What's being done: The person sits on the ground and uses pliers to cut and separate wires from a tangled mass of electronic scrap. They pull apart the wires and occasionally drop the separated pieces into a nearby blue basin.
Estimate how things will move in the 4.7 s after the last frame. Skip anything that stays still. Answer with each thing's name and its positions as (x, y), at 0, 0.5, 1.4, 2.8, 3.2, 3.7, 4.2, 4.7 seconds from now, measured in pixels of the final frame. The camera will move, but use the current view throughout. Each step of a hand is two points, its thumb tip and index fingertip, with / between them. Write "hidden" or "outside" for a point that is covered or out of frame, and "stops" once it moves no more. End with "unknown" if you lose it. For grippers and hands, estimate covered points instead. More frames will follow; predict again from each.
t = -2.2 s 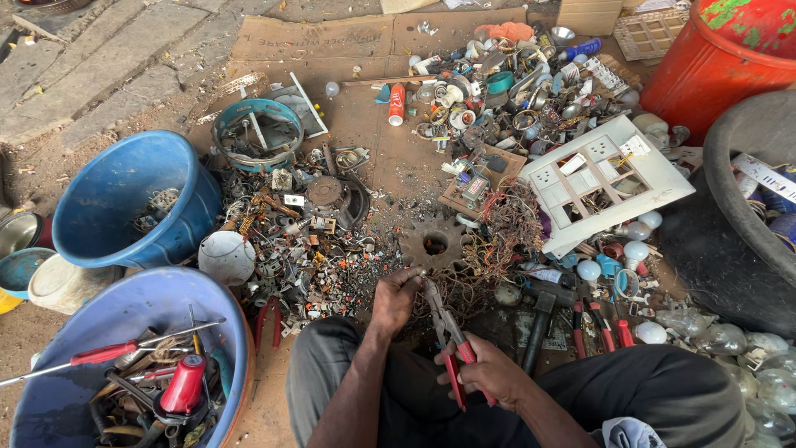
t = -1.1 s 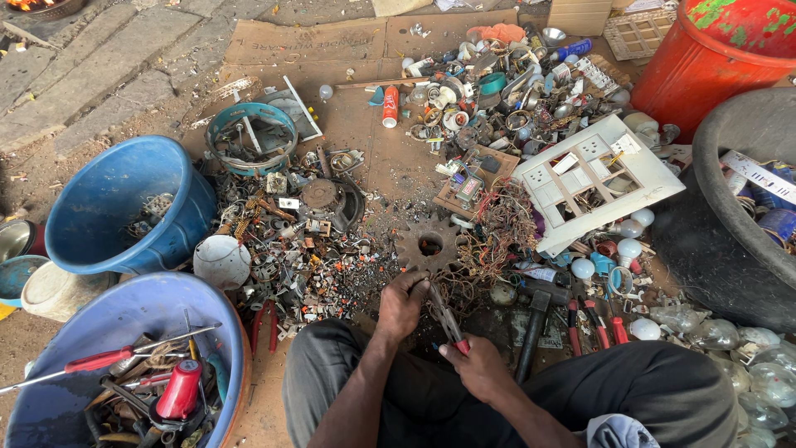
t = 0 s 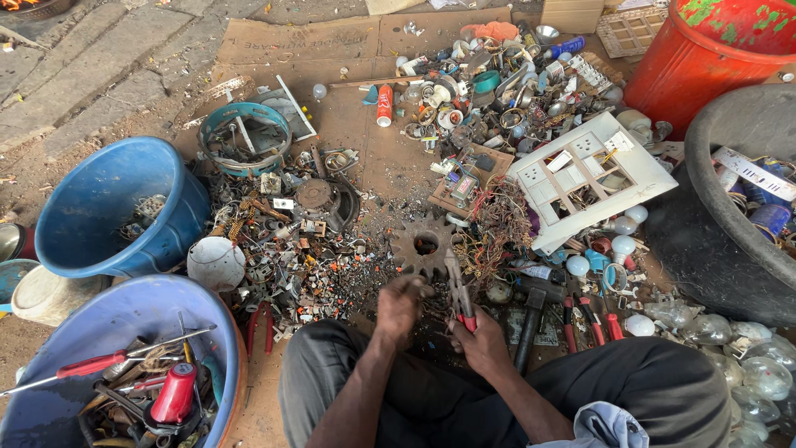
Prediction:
red-handled pliers: (461, 299) (528, 286) (542, 290) (487, 317) (468, 321) (438, 332) (447, 334) (502, 304)
tangled bundle of wires: (480, 258) (480, 258) (460, 262) (444, 255) (447, 252) (455, 255) (448, 259) (445, 261)
left hand: (419, 284)/(426, 280) (407, 279)/(416, 285) (391, 276)/(401, 284) (377, 274)/(371, 284) (378, 275)/(367, 278) (404, 285)/(402, 293) (389, 292)/(392, 302) (438, 308)/(436, 312)
right hand: (451, 323)/(453, 311) (510, 299)/(515, 304) (536, 298)/(531, 298) (479, 325)/(479, 324) (462, 334)/(456, 330) (447, 367)/(442, 339) (450, 364)/(447, 334) (490, 325)/(491, 313)

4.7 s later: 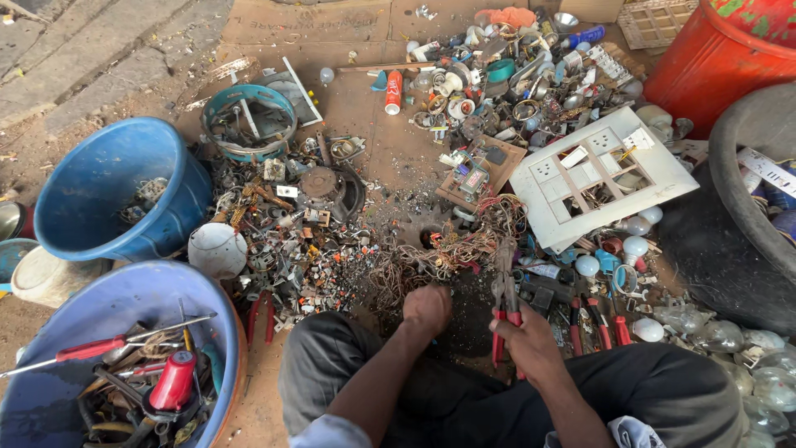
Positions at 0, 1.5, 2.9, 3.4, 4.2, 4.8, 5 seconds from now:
red-handled pliers: (506, 302) (471, 324) (490, 318) (448, 328) (450, 310) stops
left hand: (440, 303)/(438, 307) (369, 296)/(366, 292) (391, 263)/(394, 262) (402, 267)/(404, 260) (411, 271)/(413, 266) (414, 274)/(416, 269) (416, 275)/(420, 272)
right hand: (493, 323)/(495, 310) (464, 343)/(473, 340) (482, 335)/(482, 327) (449, 356)/(452, 344) (463, 337)/(464, 302) (463, 334)/(464, 300) (454, 329)/(470, 324)

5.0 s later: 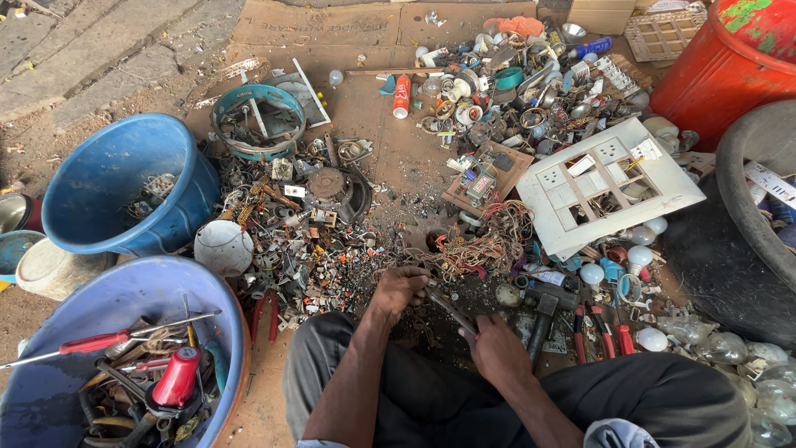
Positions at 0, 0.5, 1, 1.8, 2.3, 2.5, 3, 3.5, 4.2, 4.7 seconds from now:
red-handled pliers: (460, 320) (461, 317) (466, 318) (456, 331) (449, 340) (449, 340) (448, 336) (447, 339) (445, 338) (450, 331)
left hand: (426, 279)/(429, 275) (401, 262)/(408, 260) (412, 271)/(413, 263) (413, 270)/(414, 263) (420, 275)/(419, 266) (422, 276)/(420, 270) (421, 272)/(420, 266) (423, 272)/(425, 268) (423, 278)/(429, 274) (422, 274)/(428, 276)
right hand: (462, 334)/(478, 329) (460, 334)/(477, 336) (459, 330)/(470, 339) (453, 346)/(446, 342) (448, 353)/(440, 343) (448, 354)/(440, 344) (450, 359)/(441, 341) (447, 361)/(438, 342) (451, 357)/(436, 339) (437, 339)/(435, 338)

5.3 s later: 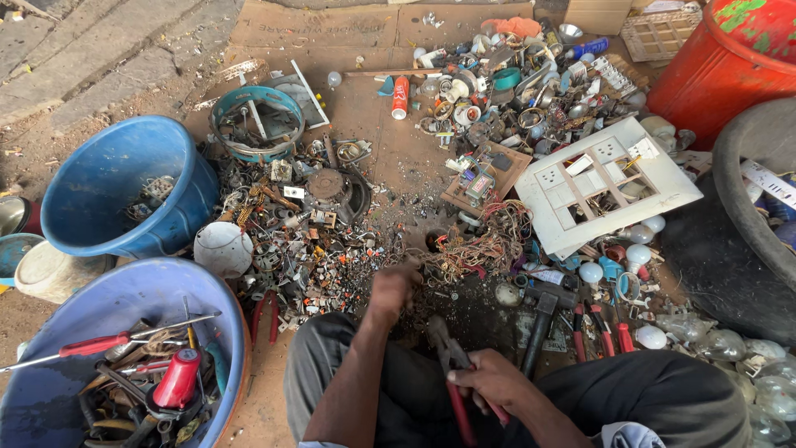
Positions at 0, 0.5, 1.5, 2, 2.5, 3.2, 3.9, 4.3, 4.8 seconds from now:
red-handled pliers: (456, 367) (486, 341) (477, 342) (466, 374) (459, 355) (458, 330) (455, 321) (467, 320) (453, 324)
left hand: (411, 268)/(419, 274) (446, 307)/(442, 311) (438, 269)/(425, 262) (423, 263)/(419, 269) (410, 277)/(413, 291) (412, 288)/(414, 293) (413, 284)/(413, 292) (412, 275)/(421, 272) (405, 281)/(410, 285)
right hand: (453, 372)/(460, 382) (484, 341)/(482, 349) (472, 347)/(473, 354) (465, 387)/(472, 389) (470, 382)/(453, 356) (471, 367)/(465, 344) (449, 341)/(468, 354) (460, 339)/(469, 354) (449, 352)/(441, 322)

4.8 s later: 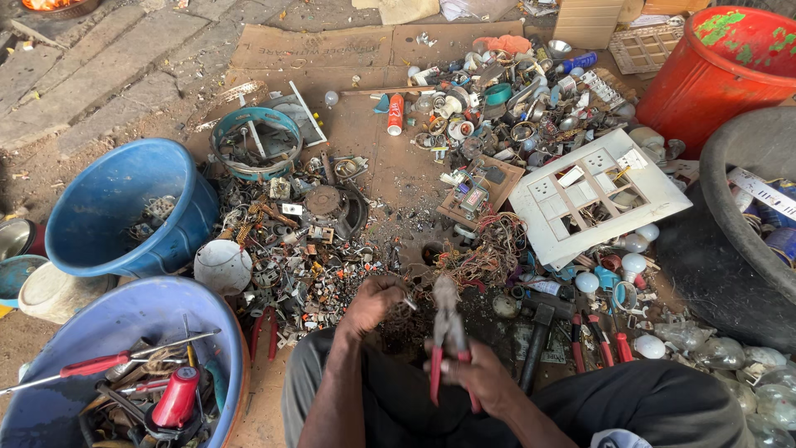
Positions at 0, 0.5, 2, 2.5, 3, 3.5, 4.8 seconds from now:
red-handled pliers: (449, 336) (424, 312) (243, 400) (330, 379) (422, 358) (476, 356) (449, 342)
left hand: (401, 295)/(406, 298) (372, 274)/(380, 279) (495, 227)/(500, 237) (286, 337)/(300, 318) (357, 287)/(357, 279) (446, 306)/(447, 307) (422, 294)/(424, 287)
right hand: (445, 365)/(437, 334) (420, 335)/(417, 323) (259, 413)/(267, 394) (251, 416)/(256, 400) (416, 362)/(415, 362) (470, 361)/(466, 358) (451, 377)/(448, 354)

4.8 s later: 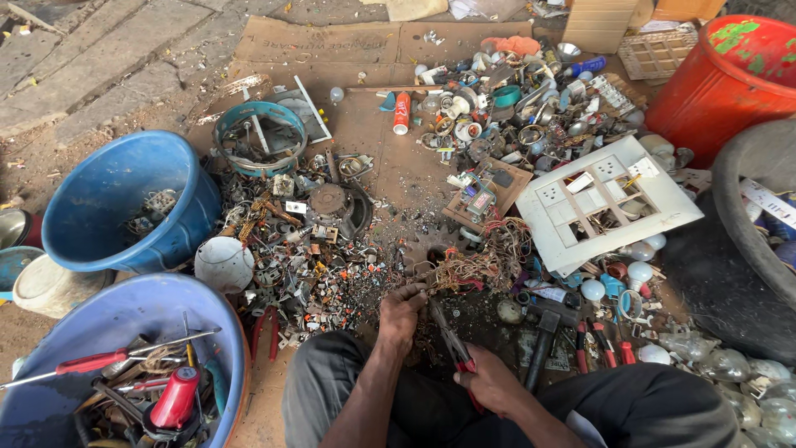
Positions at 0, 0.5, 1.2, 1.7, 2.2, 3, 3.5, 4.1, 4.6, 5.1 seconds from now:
red-handled pliers: (453, 342) (452, 345) (454, 339) (490, 332) (462, 378) (458, 375) (463, 381) stops
tangled bundle of wires: (473, 266) (474, 266) (474, 265) (475, 268) (476, 268) (483, 274) (461, 283) (464, 290) (454, 287) (446, 297)
short tan wire clump: hidden hidden hidden hidden hidden (484, 273) (445, 284) (474, 293) (496, 313) (496, 325)
left hand: (426, 293)/(427, 286) (425, 295)/(430, 289) (429, 298)/(436, 293) (430, 307)/(439, 302) (414, 293)/(418, 294) (458, 300)/(454, 292) (443, 304)/(437, 293) (452, 315)/(438, 300) (350, 280)/(358, 274) (495, 329)/(493, 322)
right hand: (454, 376)/(451, 353) (453, 377)/(452, 349) (445, 357)/(450, 373) (476, 339)/(483, 358) (457, 385)/(454, 397) (457, 384)/(470, 380) (468, 333)/(470, 316) (492, 291)/(489, 284) (523, 299)/(519, 297) (498, 312)/(486, 316)

